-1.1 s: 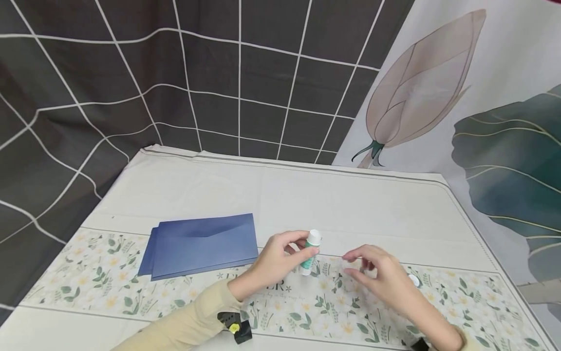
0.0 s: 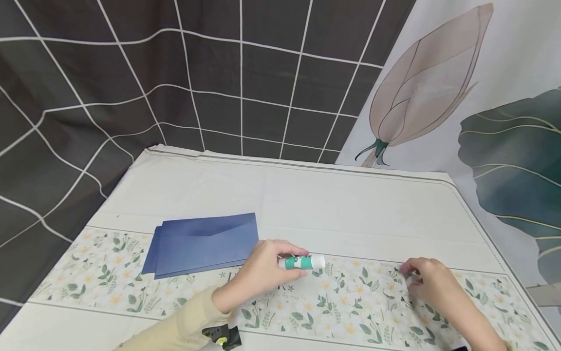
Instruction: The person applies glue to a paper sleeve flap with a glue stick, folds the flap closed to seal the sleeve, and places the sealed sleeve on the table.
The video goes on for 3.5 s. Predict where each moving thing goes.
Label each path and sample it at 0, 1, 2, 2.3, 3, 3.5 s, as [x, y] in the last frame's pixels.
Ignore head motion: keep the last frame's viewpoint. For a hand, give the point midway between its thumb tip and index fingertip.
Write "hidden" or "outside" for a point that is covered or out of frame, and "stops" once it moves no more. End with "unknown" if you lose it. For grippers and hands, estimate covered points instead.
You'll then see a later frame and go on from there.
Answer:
green and white glue stick: [302, 262] [310, 262] [314, 270] [315, 272] [324, 265] [372, 248]
white glue stick cap: hidden [343, 256] [335, 267] [335, 270] [343, 258] [384, 241]
left hand: [312, 265] [323, 266] [327, 271] [327, 274] [333, 266] [309, 251]
right hand: [411, 282] [352, 257] [344, 268] [343, 271] [350, 255] [382, 241]

